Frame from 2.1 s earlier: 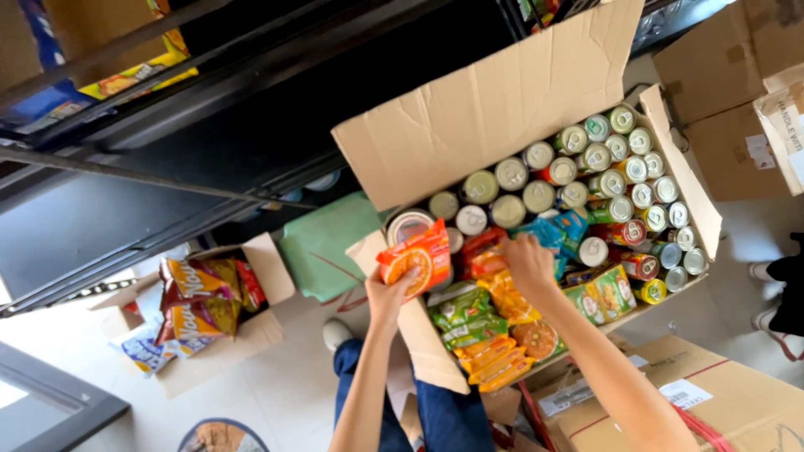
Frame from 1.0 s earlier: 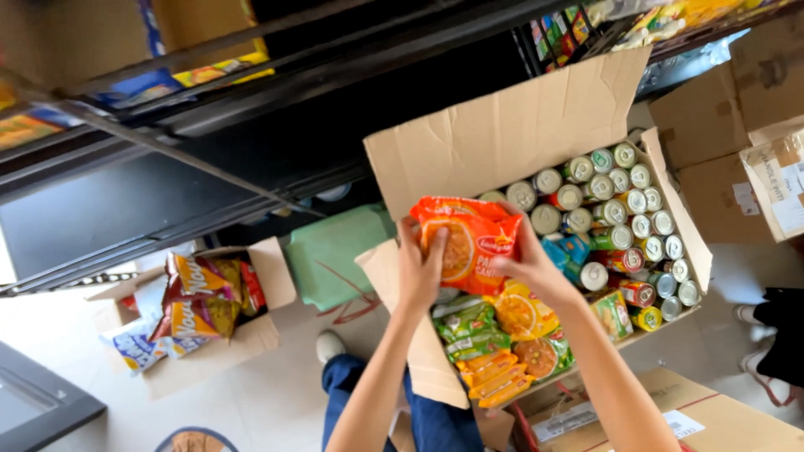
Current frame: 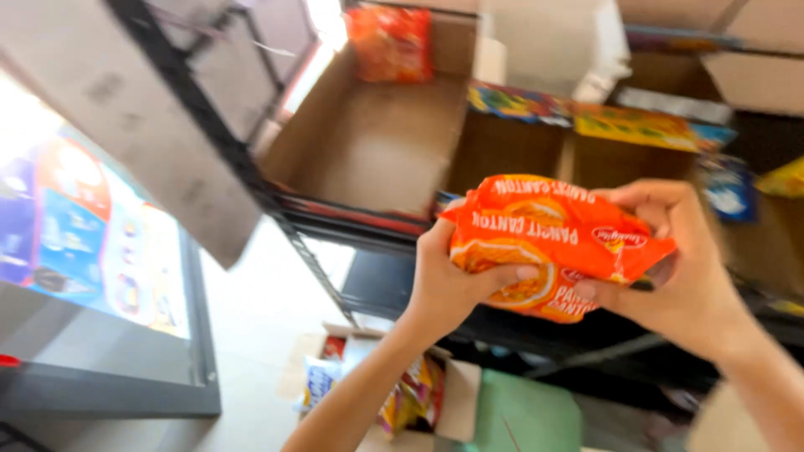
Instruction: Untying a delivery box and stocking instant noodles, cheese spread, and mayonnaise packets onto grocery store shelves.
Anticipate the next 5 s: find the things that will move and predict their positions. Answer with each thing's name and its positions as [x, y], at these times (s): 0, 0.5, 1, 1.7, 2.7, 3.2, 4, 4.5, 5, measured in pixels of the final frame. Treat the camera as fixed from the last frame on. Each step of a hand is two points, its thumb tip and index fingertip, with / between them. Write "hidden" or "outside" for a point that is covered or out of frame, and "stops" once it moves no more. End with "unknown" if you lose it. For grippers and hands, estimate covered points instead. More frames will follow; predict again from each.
orange instant noodle packs: [546, 249] [390, 77] [382, 73] [381, 60] [373, 28] hidden hidden hidden hidden
left hand: [530, 266]/[501, 218] [397, 79]/[366, 56] [391, 107]/[370, 90] [384, 108]/[350, 86] [410, 92]/[398, 122] outside outside outside outside
right hand: [585, 285]/[625, 193] [415, 96]/[417, 61] [419, 77]/[413, 50] [386, 93]/[362, 88] [651, 246]/[663, 207] outside outside outside outside

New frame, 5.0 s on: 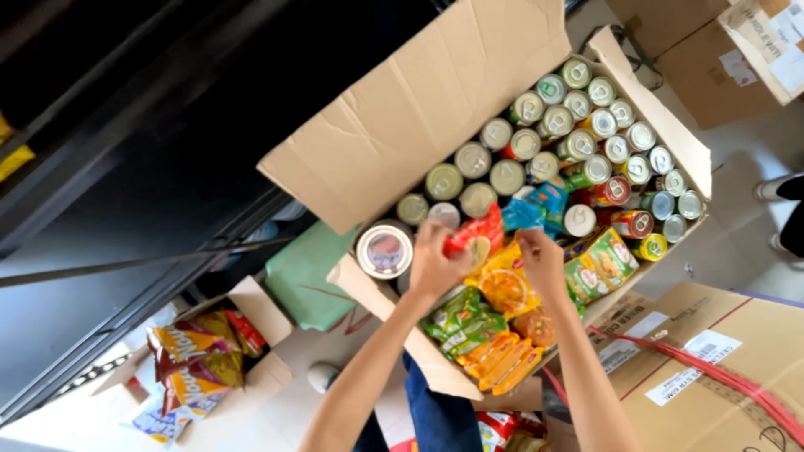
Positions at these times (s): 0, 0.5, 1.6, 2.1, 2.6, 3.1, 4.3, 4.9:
red instant noodle pack: [475, 235] [388, 218] [408, 242] [467, 256] [466, 245] stops
yellow instant noodle packs: [506, 280] [506, 280] [506, 280] [506, 280] [504, 277] [496, 291] [432, 271] outside
left hand: [467, 250]/[455, 237] [365, 223]/[366, 210] [403, 256]/[389, 246] [449, 272]/[449, 254] [452, 267]/[445, 248] [489, 304]/[477, 276] [390, 261]/[374, 254] outside
right hand: [520, 239]/[517, 234] [464, 239]/[462, 233] [468, 247]/[459, 235] [476, 236]/[465, 229] [516, 265]/[537, 242] [526, 290]/[532, 276] [457, 281]/[465, 236] outside

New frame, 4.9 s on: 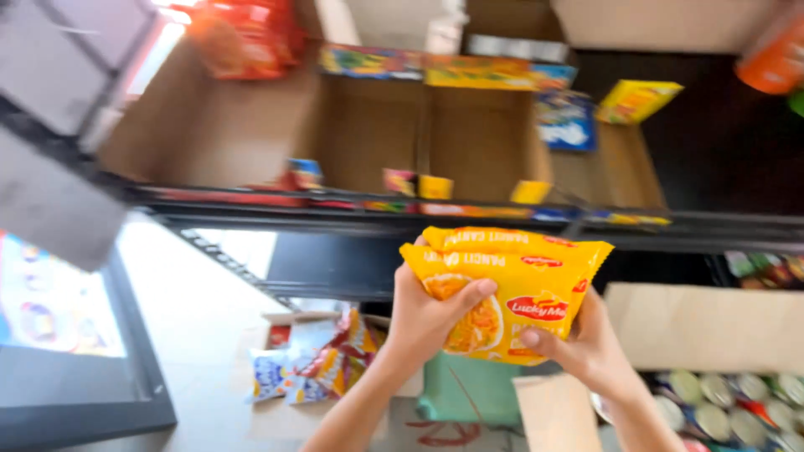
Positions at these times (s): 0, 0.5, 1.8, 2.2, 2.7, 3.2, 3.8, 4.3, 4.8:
yellow instant noodle packs: [502, 294] [168, 74] [260, 41] [241, 40] [223, 71] [223, 71] hidden hidden hidden
left hand: [492, 283]/[477, 253] [172, 71]/[140, 42] [235, 86]/[228, 86] [221, 70]/[227, 75] [243, 78]/[232, 91] [283, 220]/[282, 229] outside outside outside
right hand: [525, 330]/[531, 275] [218, 100]/[209, 59] [256, 77]/[236, 52] [242, 83]/[211, 52] [303, 173]/[304, 143] [647, 432]/[658, 409] outside outside outside

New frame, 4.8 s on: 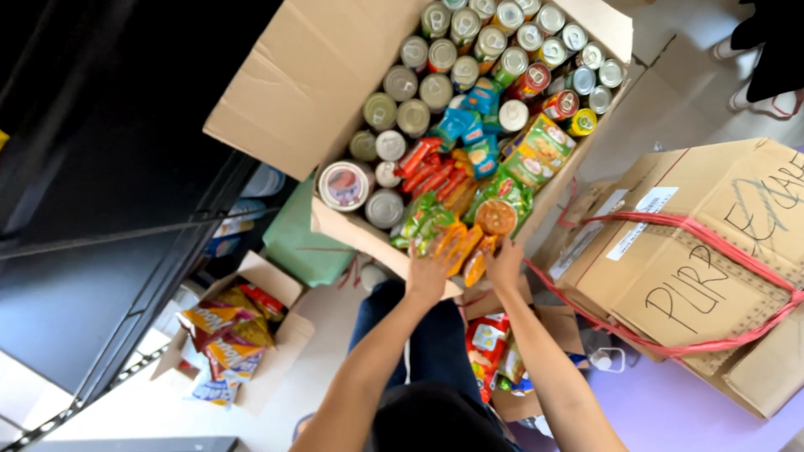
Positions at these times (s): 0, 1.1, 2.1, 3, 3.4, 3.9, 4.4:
green instant noodle packs: [423, 223] [423, 223] [429, 226] [425, 238] [427, 237] [440, 224] [436, 206]
orange cheese spread sachets: [462, 249] [453, 245] [455, 273] stops
left hand: [440, 272]/[460, 252] [442, 271]/[453, 245] [428, 257]/[398, 222] [400, 243]/[395, 237] [389, 236]/[400, 218] [402, 247]/[384, 209] [344, 225]/[362, 223]
right hand: [485, 249]/[499, 241] [477, 242]/[476, 236] [461, 260]/[449, 246] [437, 262]/[444, 210] [451, 250]/[439, 224] [490, 232]/[500, 196] [529, 228]/[526, 202]

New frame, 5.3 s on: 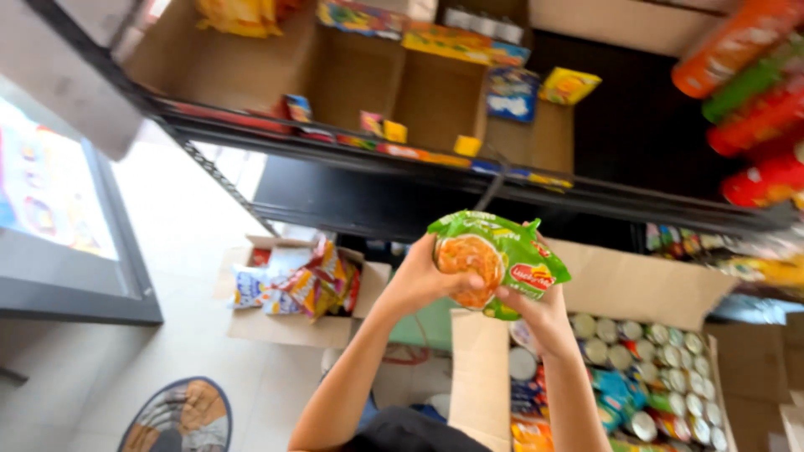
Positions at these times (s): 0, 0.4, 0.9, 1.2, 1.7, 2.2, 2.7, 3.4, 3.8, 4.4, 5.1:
green instant noodle packs: [494, 261] [318, 149] [258, 40] [270, 41] [274, 21] [249, 18] [231, 35] [245, 42] stops
green instant noodle packs: outside outside outside outside outside outside outside outside outside [585, 451] outside
left hand: [480, 275]/[470, 235] [295, 157]/[291, 130] [237, 43]/[215, 6] [244, 43]/[218, 7] [267, 70]/[240, 15] [270, 58]/[280, 36] [254, 60]/[263, 53] [393, 175]/[392, 168] [542, 349]/[538, 342] [595, 450]/[605, 440] outside/[622, 429]
right hand: [496, 290]/[525, 231] [311, 175]/[330, 108] [253, 60]/[267, 19] [275, 60]/[285, 24] [289, 44]/[305, 35] [291, 63]/[313, 42] [357, 140]/[366, 117] [457, 236]/[471, 208] [548, 376]/[561, 366] outside outside

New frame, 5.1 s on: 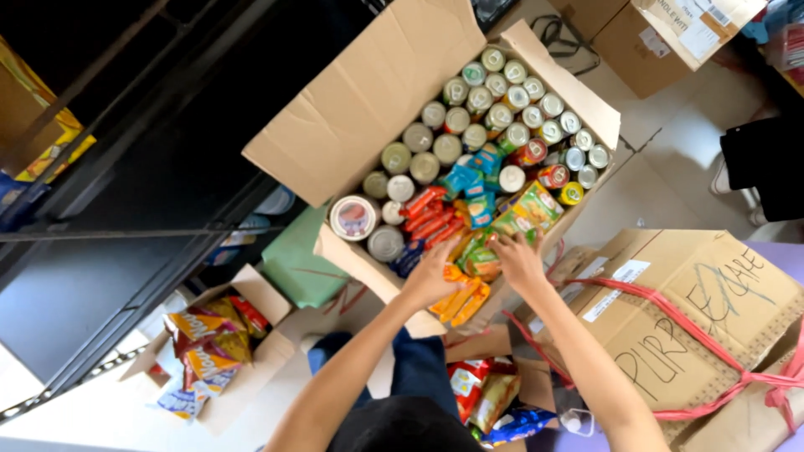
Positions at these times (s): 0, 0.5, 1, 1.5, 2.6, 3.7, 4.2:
green instant noodle packs: [481, 254] [414, 232] [396, 240] [393, 262] outside outside outside
left hand: [464, 281]/[457, 242] [414, 250]/[406, 236] [396, 257]/[388, 243] [366, 303]/[357, 260] outside outside outside
right hand: [502, 260]/[490, 243] [466, 250]/[460, 239] [488, 258]/[480, 245] [421, 251]/[419, 220] outside outside outside

